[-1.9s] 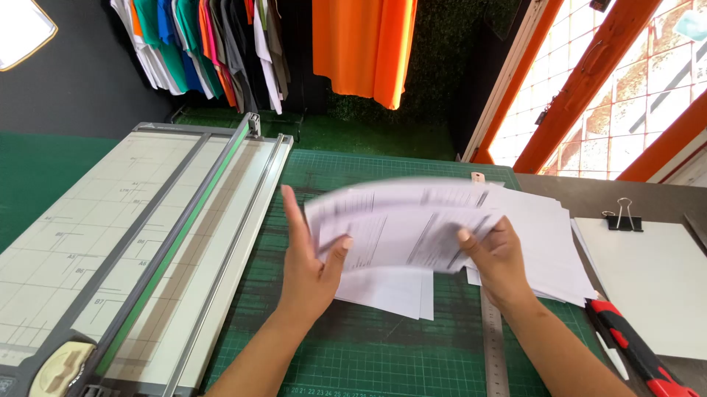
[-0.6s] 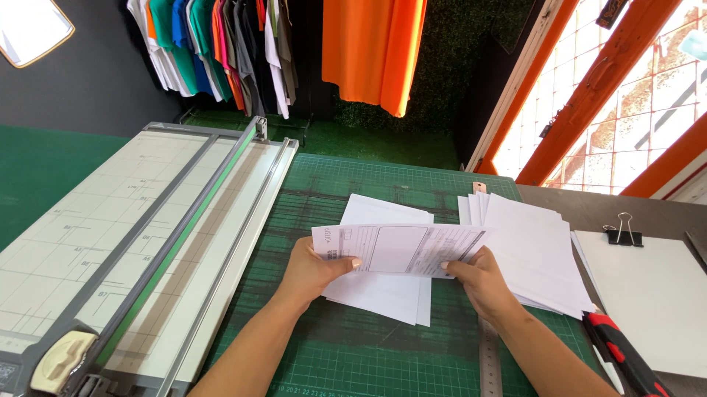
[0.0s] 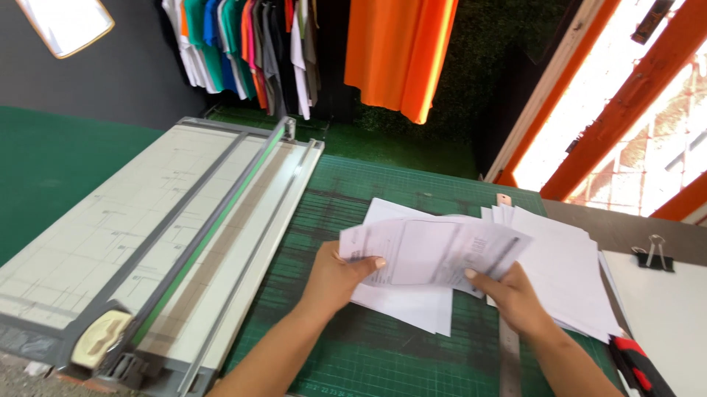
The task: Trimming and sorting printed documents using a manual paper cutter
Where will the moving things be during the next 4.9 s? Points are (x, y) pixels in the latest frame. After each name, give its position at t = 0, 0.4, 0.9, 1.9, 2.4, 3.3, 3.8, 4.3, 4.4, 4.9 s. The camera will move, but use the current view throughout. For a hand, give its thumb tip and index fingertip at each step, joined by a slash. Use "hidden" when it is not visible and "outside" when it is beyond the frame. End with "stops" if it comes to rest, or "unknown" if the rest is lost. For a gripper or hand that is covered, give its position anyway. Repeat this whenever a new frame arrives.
bunch of printed white forms: (429, 253) (385, 286) (274, 260) (214, 250) (213, 255) (216, 260) (217, 261) (228, 264) (228, 260) (471, 260)
cream and grey cutter blade slider: (101, 339) (101, 339) (101, 339) (101, 339) (101, 339) (165, 316) (236, 167) (261, 195) (264, 195) (217, 174)
grey hinged cutter rail: (208, 229) (208, 229) (208, 229) (208, 229) (208, 229) (227, 222) (240, 222) (259, 247) (261, 245) (214, 225)
left hand: (383, 262)/(379, 256) (328, 328)/(344, 293) (51, 340)/(99, 282) (151, 245)/(160, 222) (151, 284)/(183, 235) (156, 286)/(190, 234) (154, 287)/(182, 238) (268, 218)/(283, 192) (269, 212)/(279, 195) (213, 194)/(215, 175)
right hand: (467, 273)/(472, 278) (445, 295)/(429, 285) (309, 271)/(308, 262) (257, 264)/(265, 259) (257, 258)/(268, 264) (138, 308)/(155, 329) (222, 170)/(236, 178) (274, 252)/(296, 252) (278, 254)/(287, 251) (510, 283)/(528, 268)

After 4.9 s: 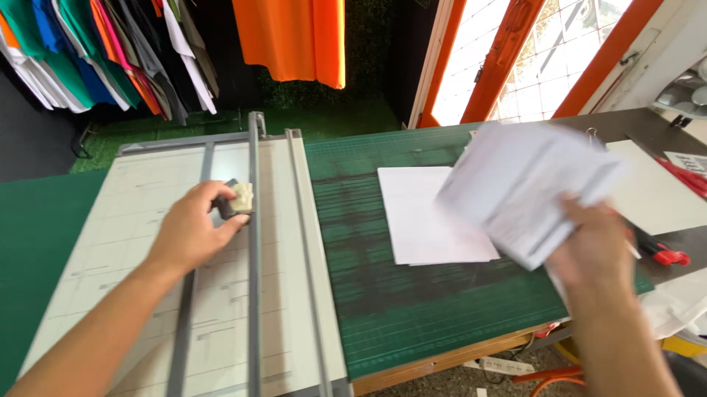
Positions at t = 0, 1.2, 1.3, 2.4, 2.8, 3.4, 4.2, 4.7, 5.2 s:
bunch of printed white forms: (528, 193) (531, 175) stops
bunch of printed white forms: (425, 217) (425, 217) (425, 217) (438, 209) (432, 209) (431, 208) (429, 206) stops
left hand: (241, 222)/(233, 201) (467, 259)/(441, 196) (479, 267)/(450, 205) (438, 216)/(450, 173) (455, 246)/(454, 236) (453, 233)/(445, 232) (455, 238)/(453, 239) (452, 231)/(447, 230) (438, 223)/(453, 182)
right hand: (560, 200)/(569, 184) (491, 249)/(465, 223) (497, 252)/(468, 225) (496, 258)/(477, 227) (487, 228)/(492, 234) (490, 236)/(493, 220) (482, 217)/(490, 219) (485, 223)/(489, 216) (485, 228)/(486, 219)

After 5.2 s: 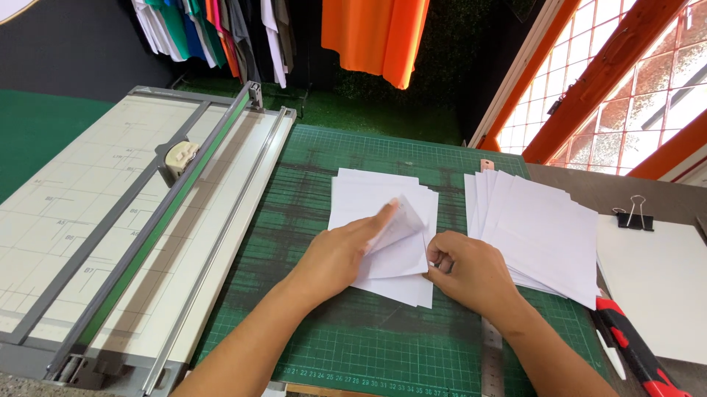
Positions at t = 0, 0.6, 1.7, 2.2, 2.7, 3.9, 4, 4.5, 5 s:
bunch of printed white forms: (382, 226) (405, 217) (414, 212) (401, 219) (298, 260) (197, 252) (198, 253) (203, 255) (201, 258)
cream and grey cutter blade slider: (181, 157) (181, 157) (181, 157) (181, 157) (181, 157) (181, 157) (181, 157) (201, 165) (227, 169)
grey hinged cutter rail: (166, 213) (166, 213) (166, 213) (166, 213) (166, 213) (166, 213) (166, 213) (184, 206) (200, 213)
left hand: (361, 248)/(392, 209) (349, 213)/(341, 177) (359, 223)/(351, 198) (335, 228)/(322, 197) outside (114, 272)/(138, 225) (116, 272)/(145, 224) (124, 272)/(163, 224) (121, 273)/(162, 224)
right hand: (430, 274)/(434, 264) (453, 231)/(465, 202) (443, 230)/(450, 210) (447, 237)/(453, 260) (333, 260)/(327, 260) (246, 217)/(280, 202) (226, 192)/(249, 177) (166, 178)/(178, 148) (195, 160)/(205, 173)

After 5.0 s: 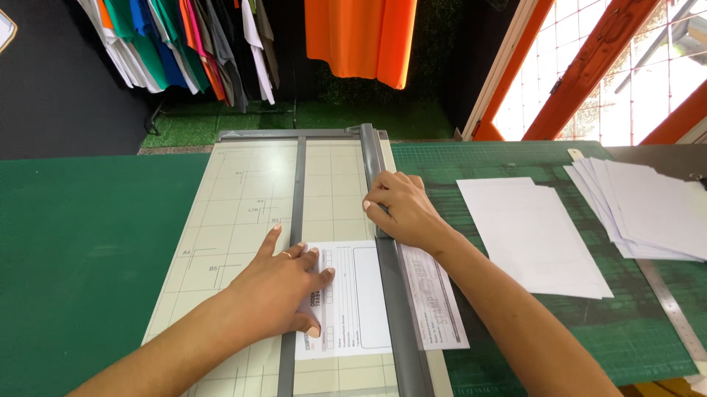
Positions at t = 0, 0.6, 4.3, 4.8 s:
bunch of printed white forms: (376, 298) (378, 295) (679, 204) (676, 206)
cream and grey cutter blade slider: (389, 204) (422, 357) (328, 360) (328, 360)
grey hinged cutter rail: (389, 254) (391, 249) (591, 170) (591, 170)
right hand: (368, 201)/(368, 212) (399, 363)/(397, 355) (687, 224)/outside (666, 214)/(689, 232)

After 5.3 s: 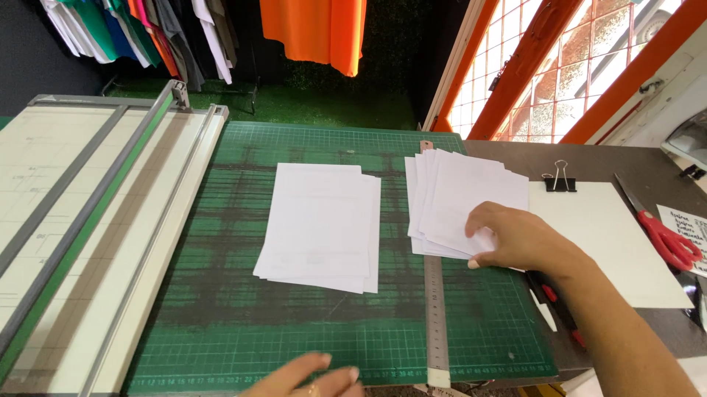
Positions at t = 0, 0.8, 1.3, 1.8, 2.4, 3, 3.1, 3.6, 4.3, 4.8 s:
bunch of printed white forms: (477, 207) (484, 208) (544, 169) (593, 166) (568, 215) (556, 239) (556, 241) (555, 264) (387, 212) (218, 282)
left hand: outside/(372, 394) (435, 253)/(434, 245) (435, 239)/(455, 230) (437, 244)/(454, 230) (540, 253)/(525, 221) (522, 250)/(519, 235) (520, 249)/(521, 240) (525, 248)/(530, 253) (390, 270)/(402, 203) outside
right hand: (473, 264)/(471, 238) (481, 242)/(481, 239) (579, 171)/(580, 159) (657, 169)/(676, 164) (559, 242)/(566, 207) (556, 249)/(555, 207) (556, 250)/(554, 213) (538, 262)/(542, 231) (414, 250)/(408, 196) (253, 255)/(258, 235)

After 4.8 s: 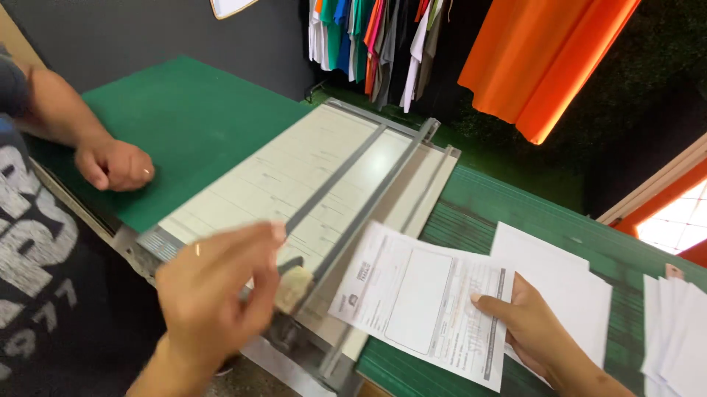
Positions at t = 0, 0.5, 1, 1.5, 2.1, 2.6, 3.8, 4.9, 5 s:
bunch of printed white forms: (425, 300) (354, 263) (341, 258) (331, 253) (332, 249) (332, 249) (456, 292) outside outside
cream and grey cutter blade slider: (292, 287) (292, 287) (292, 287) (306, 296) (322, 306) (349, 260) (374, 179) (387, 184) (387, 184)
grey hinged cutter rail: (359, 221) (359, 221) (359, 221) (359, 221) (372, 221) (378, 218) (360, 215) (374, 215) (374, 215)
left hand: (263, 257)/(283, 247) (303, 259)/(324, 237) (296, 267)/(313, 236) (290, 254)/(312, 234) (292, 269)/(309, 237) (291, 274)/(310, 238) (367, 195)/(372, 180) (476, 338)/(500, 323) (484, 339)/(514, 318)
right hand: (474, 296)/(473, 278) (406, 266)/(412, 259) (388, 270)/(432, 246) (230, 286)/(262, 245) (279, 320)/(312, 314) (330, 268)/(335, 271) (530, 307)/(540, 299) (639, 362)/(669, 333) (609, 370)/(622, 327)

